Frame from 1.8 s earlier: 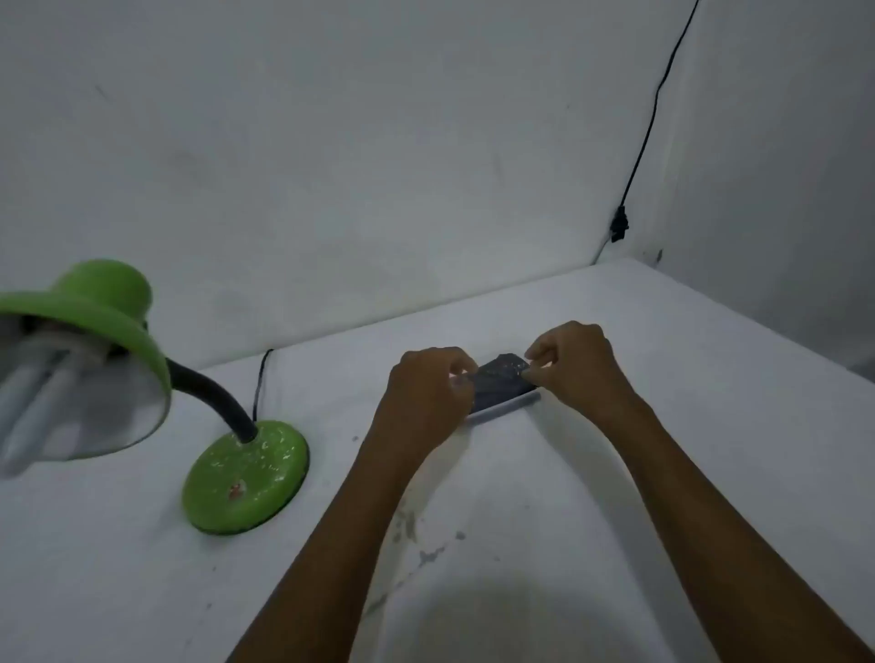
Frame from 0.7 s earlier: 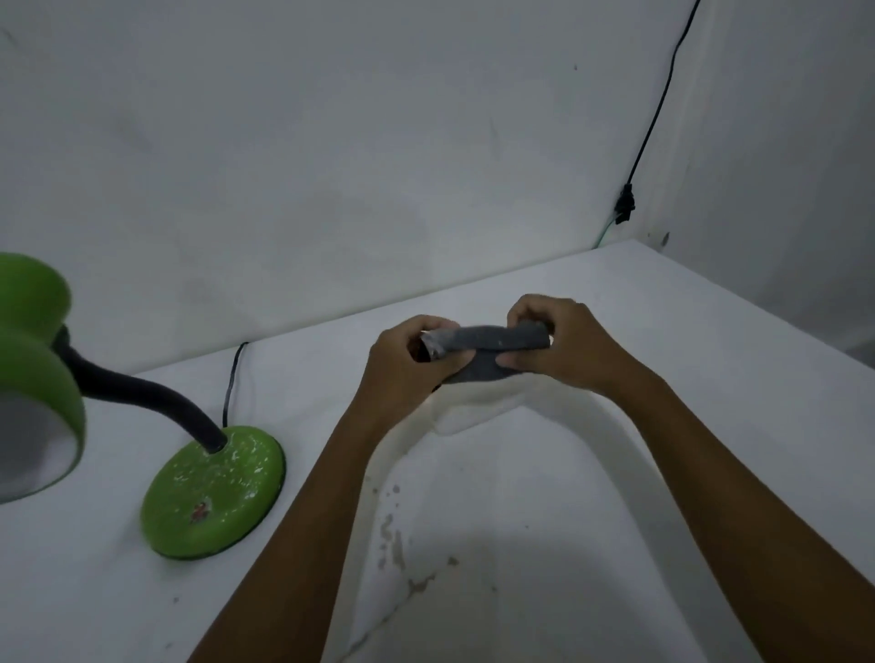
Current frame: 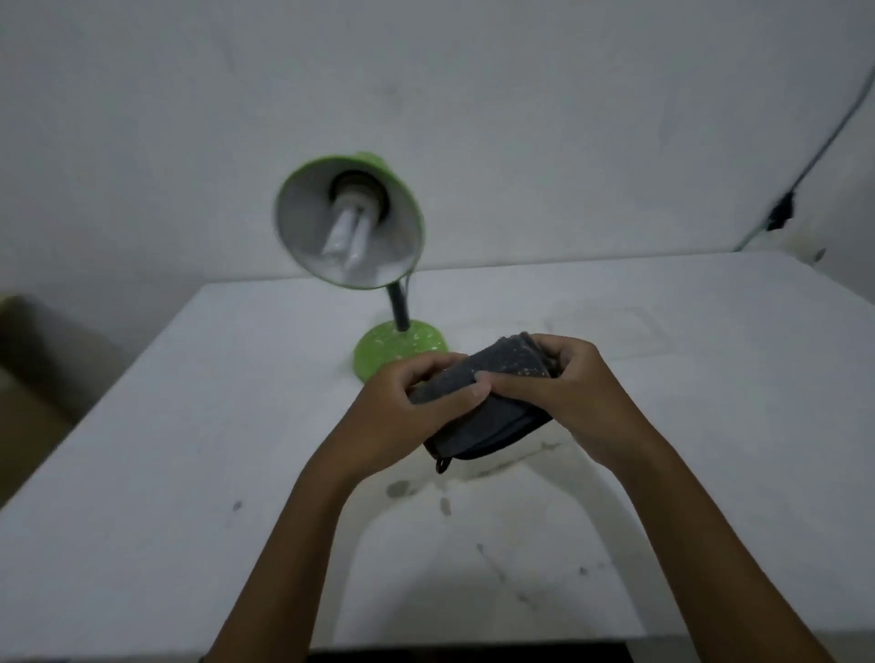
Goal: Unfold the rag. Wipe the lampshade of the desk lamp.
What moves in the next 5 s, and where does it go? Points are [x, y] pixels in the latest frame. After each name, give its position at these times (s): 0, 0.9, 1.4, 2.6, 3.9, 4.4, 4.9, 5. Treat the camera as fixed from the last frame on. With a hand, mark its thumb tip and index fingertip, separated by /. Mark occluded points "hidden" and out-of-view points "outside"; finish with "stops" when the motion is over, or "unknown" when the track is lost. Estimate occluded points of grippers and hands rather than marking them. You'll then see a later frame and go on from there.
dark gray rag: [485, 399] [141, 351] [246, 206] [344, 149] [296, 229] [302, 225] [285, 209] [293, 211]
green desk lamp: [369, 267] [369, 267] [369, 267] [389, 252] [392, 252] [393, 250] [379, 249] [382, 252]
left hand: [483, 384]/[483, 365] [142, 313]/[149, 291] [224, 162]/[245, 154] [344, 135]/[356, 141] [287, 204]/[315, 190] [296, 190]/[314, 175] [270, 171]/[285, 156] [280, 180]/[299, 171]
right hand: [487, 376]/[491, 356] [129, 285]/[143, 305] [328, 69]/[335, 75] [411, 146]/[375, 153] [414, 158]/[381, 156] [412, 142]/[384, 158] [406, 192]/[413, 167] [416, 203]/[417, 180]

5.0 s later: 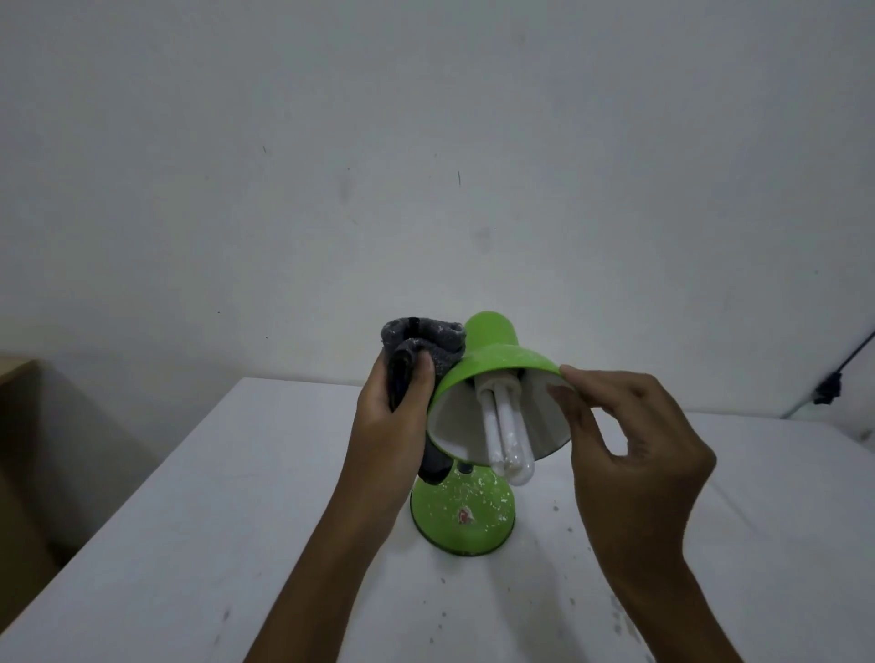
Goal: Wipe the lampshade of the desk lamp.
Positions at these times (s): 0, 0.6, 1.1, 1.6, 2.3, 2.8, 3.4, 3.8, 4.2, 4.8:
dark gray rag: [425, 376] [422, 398] [453, 353] [493, 365] [425, 453] [417, 459] [427, 407] [428, 475] [439, 491] [425, 324]
left hand: [423, 347]/[434, 334] [435, 379]/[447, 374] [469, 336]/[485, 349] [490, 370]/[507, 360] [423, 443]/[446, 430] [418, 473]/[427, 438] [443, 380]/[458, 365] [418, 418]/[445, 404] [418, 435]/[440, 433] [437, 244]/[450, 268]
right hand: [566, 392]/[575, 372] [577, 414]/[577, 404] [578, 410]/[575, 402] [580, 406]/[579, 399] [582, 413]/[575, 407] [582, 408]/[574, 404] [578, 411]/[568, 404] [571, 405]/[563, 399] [577, 410]/[568, 398] [581, 376]/[584, 352]

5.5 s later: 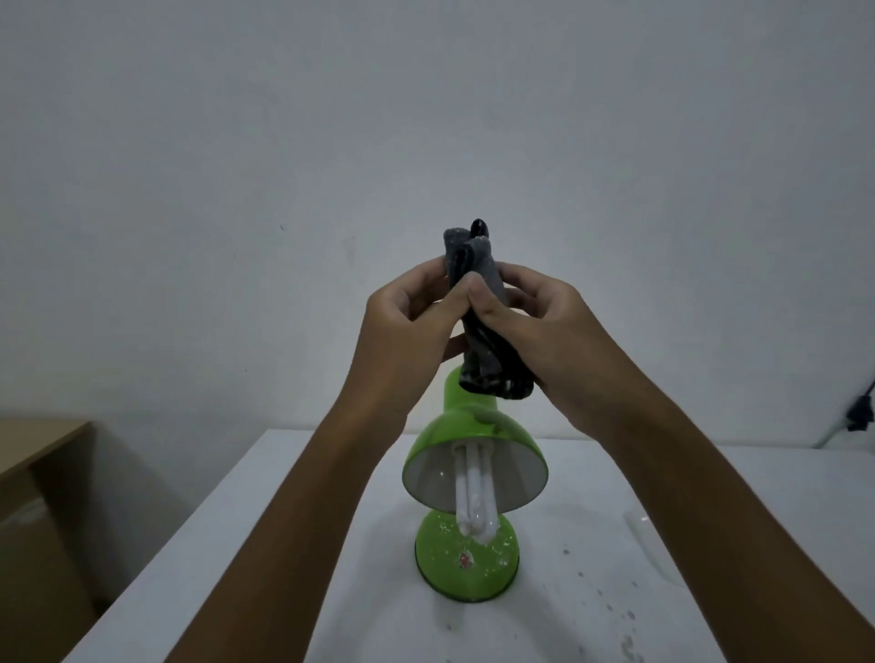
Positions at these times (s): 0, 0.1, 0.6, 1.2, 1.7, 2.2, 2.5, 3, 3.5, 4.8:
dark gray rag: [484, 314] [491, 315] [488, 355] [508, 371] [489, 363] [476, 371] [493, 396] [481, 403] [532, 391] [555, 448]
green desk lamp: [473, 474] [473, 474] [486, 458] [498, 456] [497, 459] [492, 461] [491, 460] [490, 461] [505, 462] [500, 460]
left hand: [468, 284]/[477, 263] [460, 294]/[477, 269] [506, 455]/[466, 390] [498, 440]/[510, 405] [490, 437]/[503, 403] [485, 432]/[496, 417] [481, 430]/[492, 411] [476, 435]/[487, 430] [495, 438]/[508, 410] [464, 410]/[495, 416]
right hand: [468, 280]/[461, 275] [466, 289]/[458, 282] [487, 360]/[472, 340] [496, 365]/[482, 349] [485, 360]/[463, 354] [503, 379]/[456, 356] [522, 411]/[476, 376] [499, 407]/[459, 384] [539, 371]/[529, 356] [558, 451]/[530, 415]

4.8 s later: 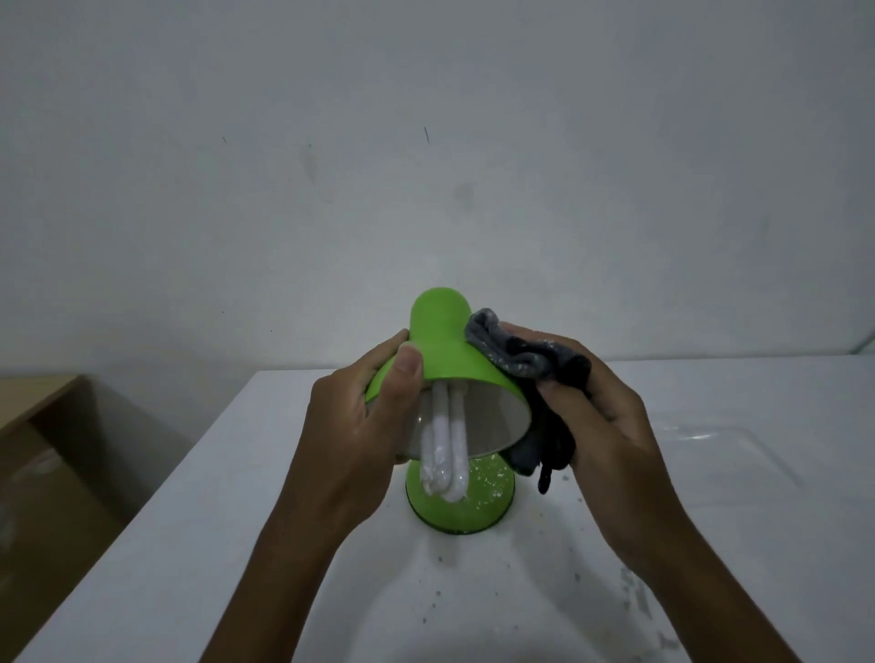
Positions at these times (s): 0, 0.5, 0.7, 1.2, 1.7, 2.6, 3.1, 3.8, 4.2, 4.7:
dark gray rag: [533, 380] [532, 391] [473, 375] [530, 395] [537, 396] [530, 382] [546, 405] [373, 216] [333, 282] [383, 333]
green desk lamp: [450, 403] [453, 403] [454, 411] [457, 403] [466, 409] [468, 408] [466, 403] [409, 423] [399, 412] [409, 410]
left hand: [407, 341]/[456, 345] [398, 345]/[444, 327] [407, 364]/[437, 363] [399, 345]/[439, 322] [409, 344]/[458, 333] [406, 347]/[450, 333] [416, 336]/[466, 338] [400, 163]/[431, 176] [335, 255]/[338, 238] [394, 345]/[425, 317]
right hand: [538, 383]/[502, 341] [532, 407]/[510, 352] [497, 401]/[449, 348] [534, 390]/[497, 349] [551, 405]/[519, 354] [525, 365]/[489, 332] [551, 380]/[522, 336] [406, 190]/[327, 131] [422, 385]/[433, 311] [448, 359]/[445, 312]

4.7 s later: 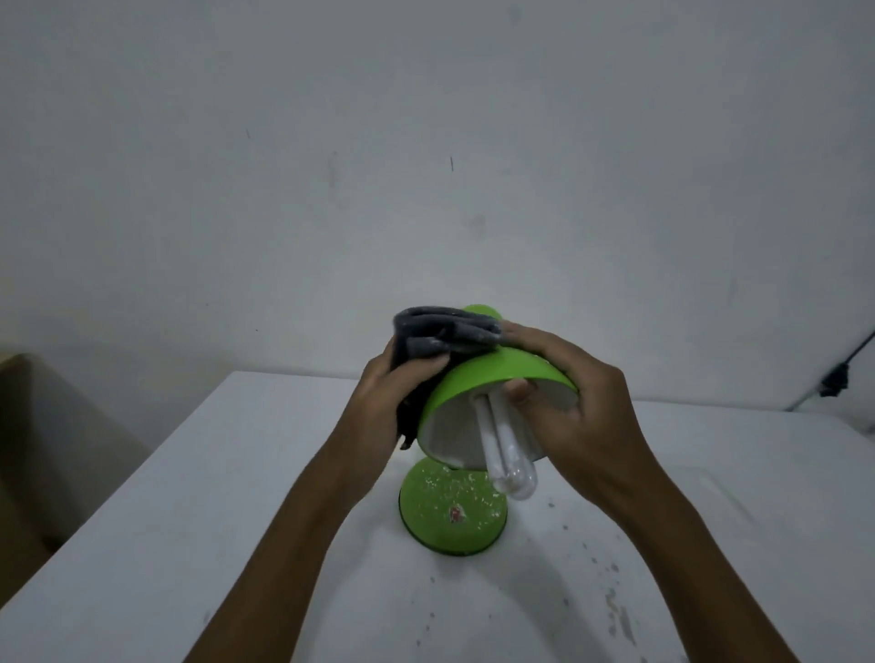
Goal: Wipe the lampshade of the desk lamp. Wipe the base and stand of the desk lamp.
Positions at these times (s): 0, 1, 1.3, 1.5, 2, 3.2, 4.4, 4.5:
dark gray rag: [435, 344] [418, 467] [427, 527] [418, 547] [390, 524] [420, 460] [418, 477] [417, 488]
green desk lamp: [488, 420] [473, 408] [476, 436] [487, 437] [466, 407] [468, 395] [476, 389] [475, 388]
left hand: [448, 358]/[474, 335] [403, 447]/[401, 407] [405, 483]/[412, 457] [406, 490]/[419, 486] [400, 483]/[400, 499] [408, 466]/[421, 464] [411, 488]/[418, 481] [409, 501]/[424, 483]
right hand: [510, 376]/[495, 332] [490, 327]/[479, 319] [484, 356]/[480, 330] [551, 366]/[526, 330] [456, 557]/[481, 496] [457, 536]/[487, 474] stops

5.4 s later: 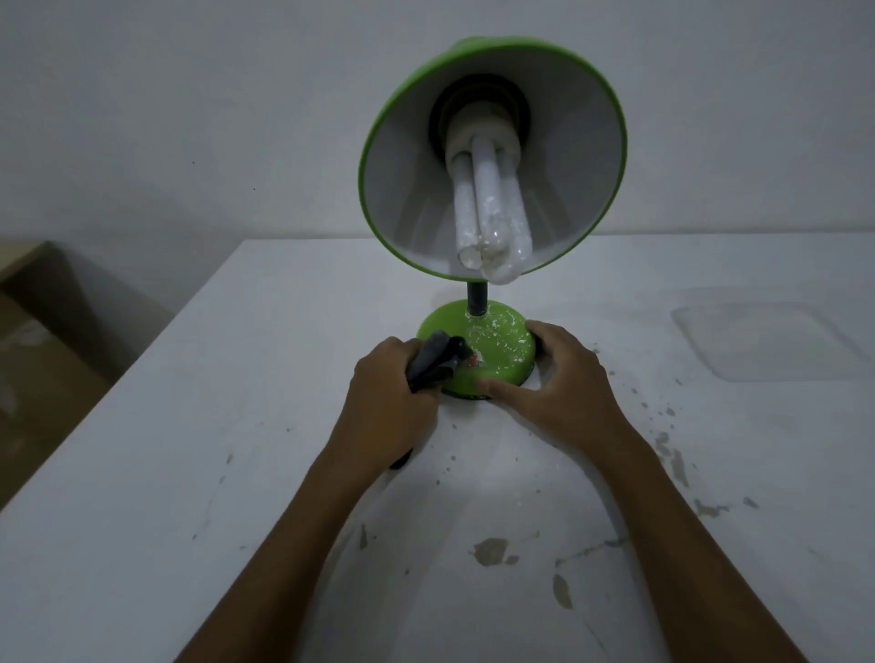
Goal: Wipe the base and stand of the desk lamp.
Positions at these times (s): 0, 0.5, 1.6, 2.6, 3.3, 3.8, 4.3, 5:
dark gray rag: [435, 362] [455, 330] [453, 321] [439, 367] [445, 339] [440, 340] [440, 354] [551, 310]
left hand: [432, 365]/[422, 378] [437, 352]/[454, 332] [458, 323]/[461, 333] [414, 384]/[458, 350] [421, 362]/[447, 328] [420, 361]/[441, 324] [432, 368]/[453, 349] [502, 323]/[533, 299]
right hand: [481, 385]/[516, 322] [480, 382]/[518, 320] [481, 382]/[518, 320] [479, 386]/[516, 322] [480, 387]/[517, 321] [479, 386]/[515, 322] [481, 389]/[515, 327] [504, 301]/[508, 305]

